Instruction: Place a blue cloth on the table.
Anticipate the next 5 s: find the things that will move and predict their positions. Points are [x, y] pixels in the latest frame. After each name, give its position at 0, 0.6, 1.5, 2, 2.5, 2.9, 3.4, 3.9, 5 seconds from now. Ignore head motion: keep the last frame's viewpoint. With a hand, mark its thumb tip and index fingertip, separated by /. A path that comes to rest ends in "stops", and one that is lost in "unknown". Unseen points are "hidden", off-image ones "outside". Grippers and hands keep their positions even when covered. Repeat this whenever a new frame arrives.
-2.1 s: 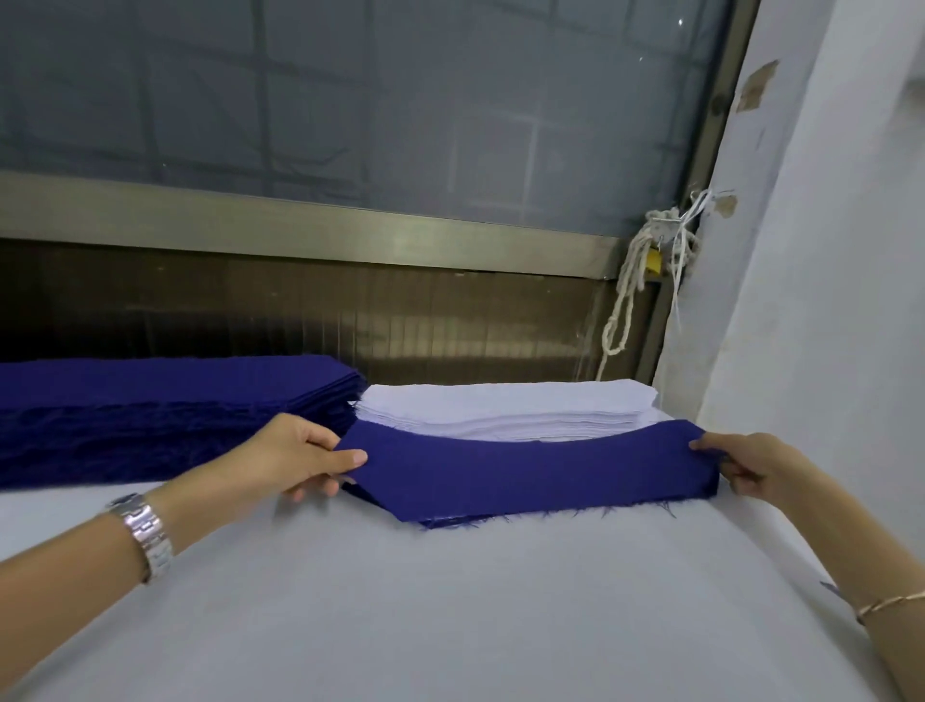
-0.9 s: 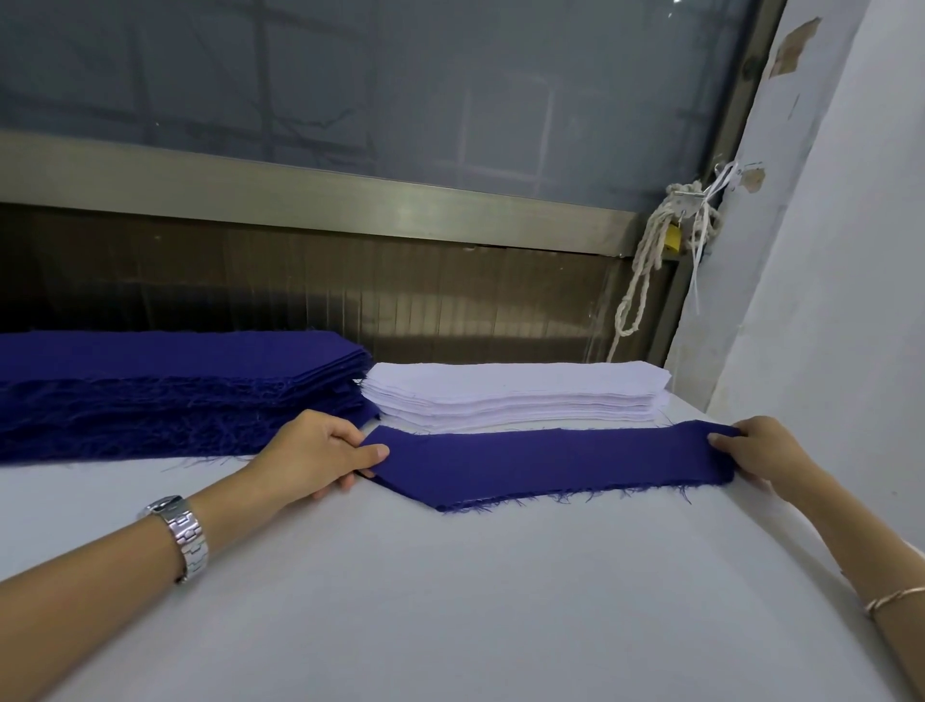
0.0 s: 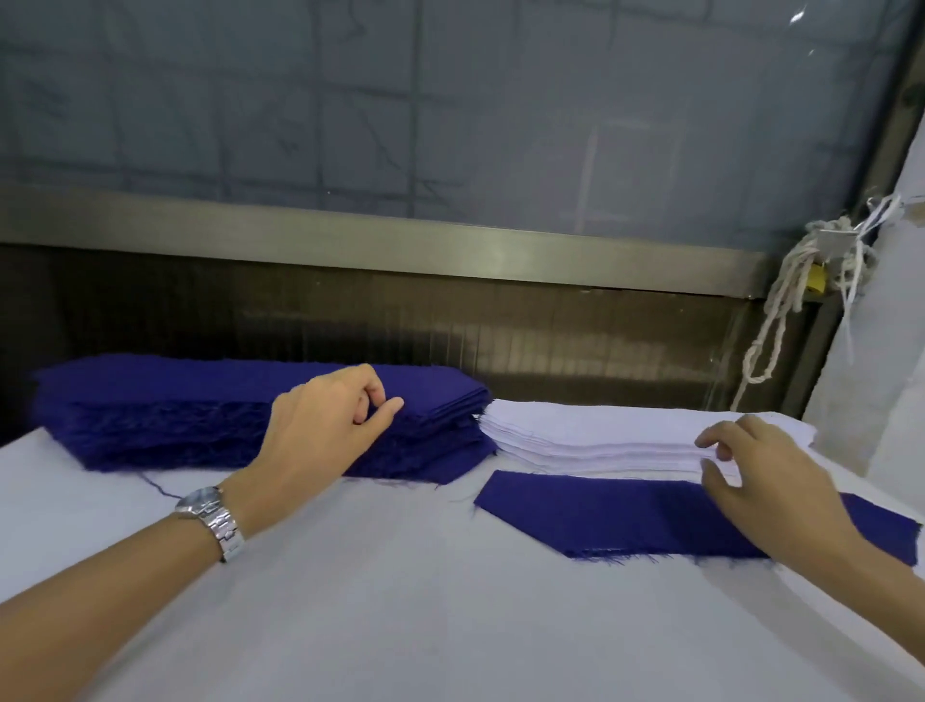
blue cloth piece: [253, 381] [253, 381] [253, 381] [260, 384] [268, 372] [284, 372] [336, 351] [500, 542] [540, 630]
left hand: [398, 399]/[377, 408] [165, 357]/[168, 357] [156, 358]/[166, 354] [155, 361]/[165, 341] [139, 375]/[176, 318] [148, 347]/[147, 335] [190, 316]/[196, 311] [301, 475]/[312, 496] [326, 577]/[272, 556]
right hand: [700, 467]/[699, 444] [480, 360]/[475, 365] [453, 376]/[457, 384] [456, 367]/[457, 339] [463, 361]/[462, 360] [466, 363]/[466, 359] [572, 325]/[572, 313] [751, 500]/[773, 506] [788, 613]/[827, 593]

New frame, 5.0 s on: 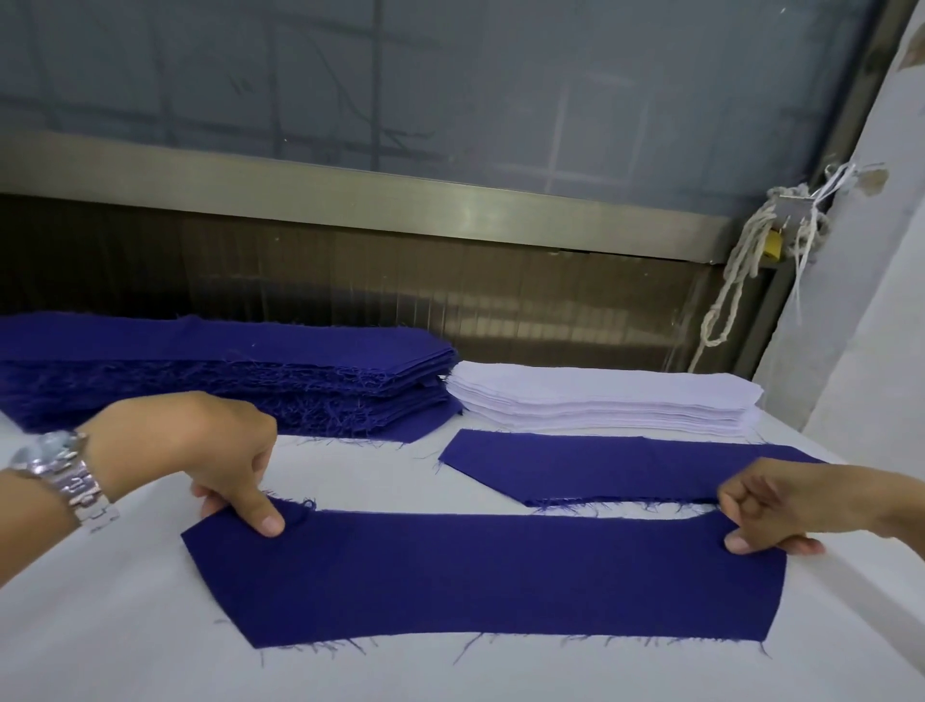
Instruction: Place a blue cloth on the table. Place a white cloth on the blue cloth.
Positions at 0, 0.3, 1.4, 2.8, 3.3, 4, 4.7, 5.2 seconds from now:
blue cloth piece: [499, 575] [496, 573] [497, 598] stops
white cloth piece: [604, 386] [604, 386] [604, 386] [608, 384] [608, 374] [548, 406] [501, 564] [499, 571]
left hand: [287, 532]/[230, 512] [289, 477]/[246, 457] [483, 359]/[468, 368] [480, 369]/[494, 343] [487, 337]/[480, 338] [360, 359]/[345, 393] [262, 516]/[206, 547] [274, 513]/[224, 548]
right hand: [725, 550]/[760, 532] [730, 552]/[749, 534] [739, 383]/[741, 401] [743, 387]/[752, 390] [765, 373]/[771, 371] [730, 396]/[733, 406] [722, 533]/[754, 531] [716, 534]/[728, 535]

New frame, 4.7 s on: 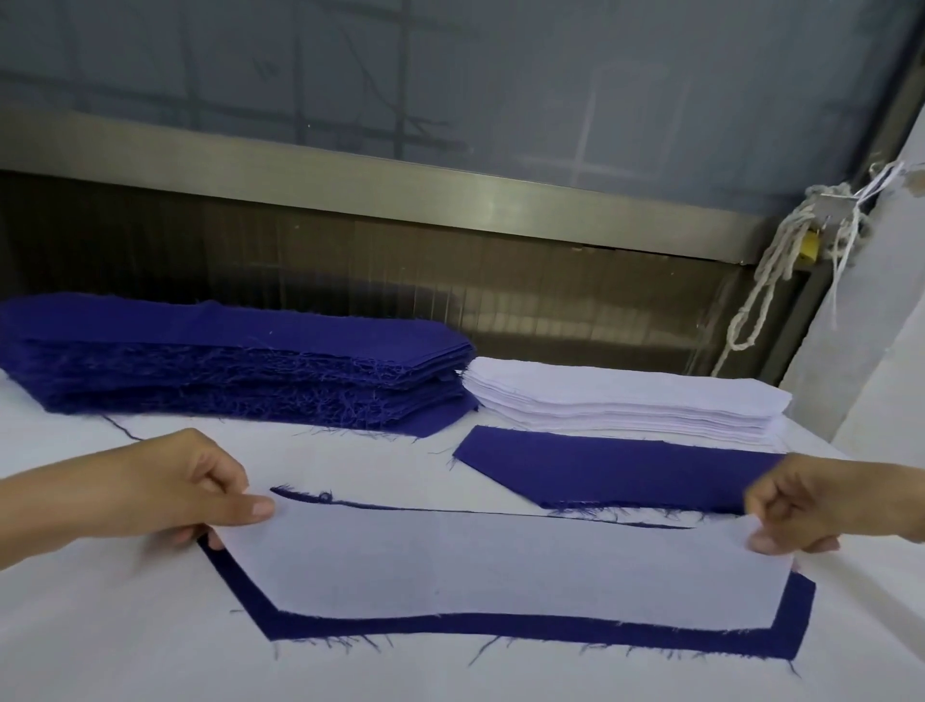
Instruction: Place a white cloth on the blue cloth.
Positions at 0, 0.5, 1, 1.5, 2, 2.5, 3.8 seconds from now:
left hand: [275, 505]/[218, 533] [287, 503]/[236, 535] [287, 506]/[236, 529] [262, 474]/[182, 483] [465, 366]/[469, 346] [512, 355]/[510, 349] [511, 365]/[515, 336]
right hand: [746, 545]/[780, 545] [739, 546]/[750, 547] [741, 552]/[749, 552] [750, 556]/[764, 548] [765, 409]/[759, 417] [762, 388]/[767, 401] [785, 374]/[791, 376]

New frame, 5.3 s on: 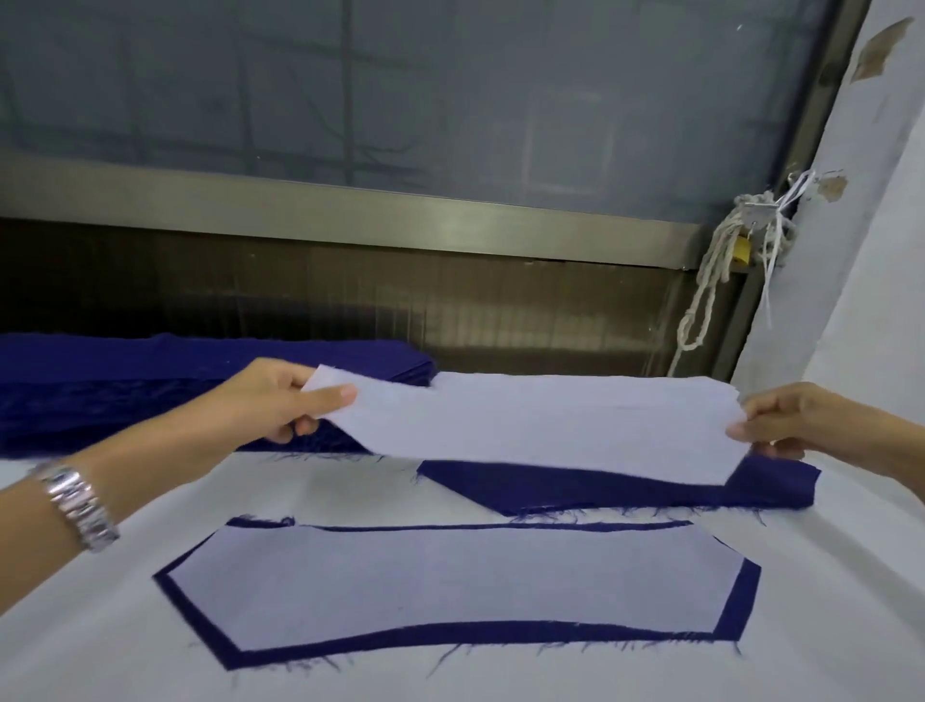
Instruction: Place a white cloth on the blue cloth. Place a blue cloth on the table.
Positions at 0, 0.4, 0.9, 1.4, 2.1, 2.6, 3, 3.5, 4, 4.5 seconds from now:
white cloth piece: [535, 427] [471, 559] [471, 578] [478, 576] [481, 574] [464, 572] stops
left hand: [355, 387]/[356, 402] [243, 523]/[244, 536] [232, 552]/[226, 561] [245, 558]/[139, 562] [220, 541]/[156, 561] [158, 333]/[155, 331] [87, 324]/[93, 322] [76, 337]/[78, 335] stops
right hand: [728, 439]/[758, 452] [709, 522]/[742, 511] [704, 552]/[743, 530] [700, 549]/[720, 538] [719, 559]/[723, 529] [523, 403]/[515, 410] [399, 337]/[402, 334] [391, 348]/[401, 355] [395, 346]/[402, 358] [391, 348]/[411, 323]

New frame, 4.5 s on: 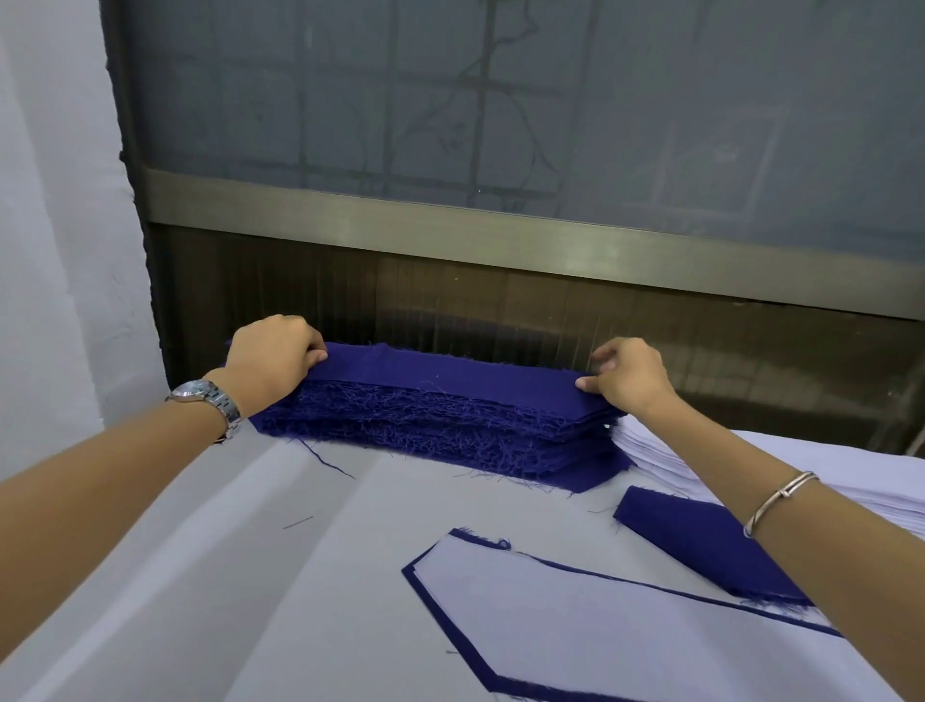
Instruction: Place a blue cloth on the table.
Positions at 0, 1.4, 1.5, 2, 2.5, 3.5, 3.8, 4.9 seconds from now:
blue cloth piece: [434, 373] [457, 366] [458, 366] [530, 360] [698, 556] [749, 680] [750, 677] [758, 679]
left hand: [323, 344]/[324, 342] [319, 352]/[342, 325] [320, 349]/[329, 326] [360, 311]/[349, 309] [457, 459]/[431, 473] [476, 555]/[441, 583] [474, 548]/[422, 577] [466, 562]/[397, 551]
right hand: [578, 380]/[597, 356] [621, 356]/[620, 355] [621, 358]/[621, 357] [752, 354]/[751, 345] outside outside outside outside

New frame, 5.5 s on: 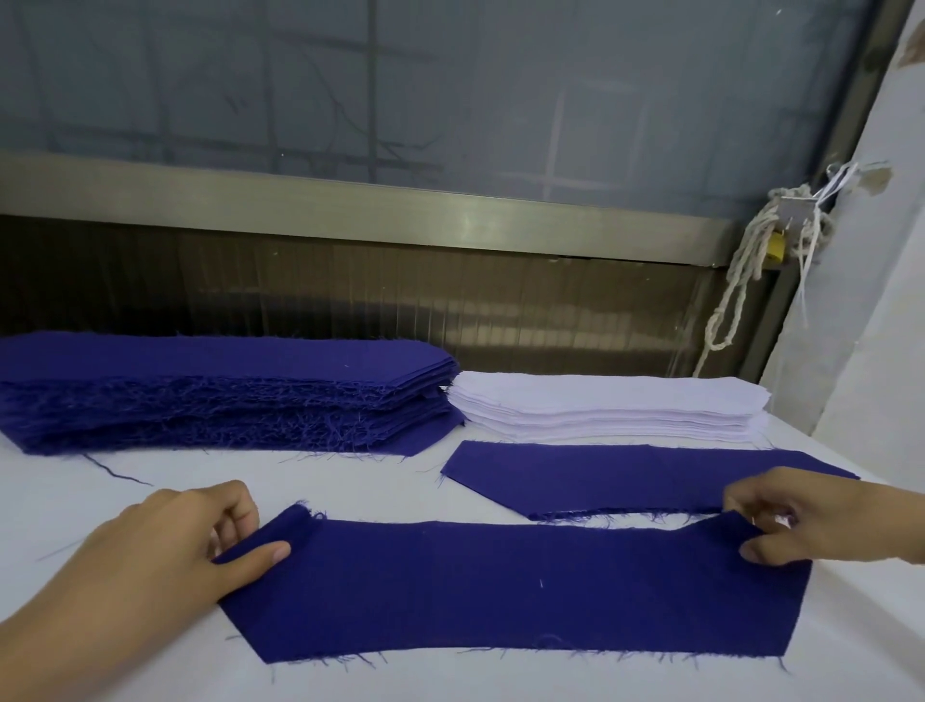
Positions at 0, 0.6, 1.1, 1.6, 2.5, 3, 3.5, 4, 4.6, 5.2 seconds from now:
blue cloth piece: [517, 586] [510, 585] [565, 483] [634, 469] [639, 476] [638, 477] [518, 475] stops
left hand: [286, 555]/[248, 541] [258, 539]/[261, 554] [343, 470]/[344, 491] [479, 441]/[466, 464] [469, 444]/[467, 466] [466, 445]/[452, 455] [356, 301]/[350, 328] [91, 317]/[96, 319] [57, 335]/[56, 335] [57, 336]/[50, 340]
right hand: [735, 564]/[749, 540] [751, 580]/[774, 571] [777, 467]/[809, 473] [819, 451]/[835, 465] [828, 466]/[864, 482] [841, 484]/[880, 496] [707, 423]/[707, 408] [450, 350]/[441, 361] [412, 341]/[423, 356] [409, 342]/[406, 344]

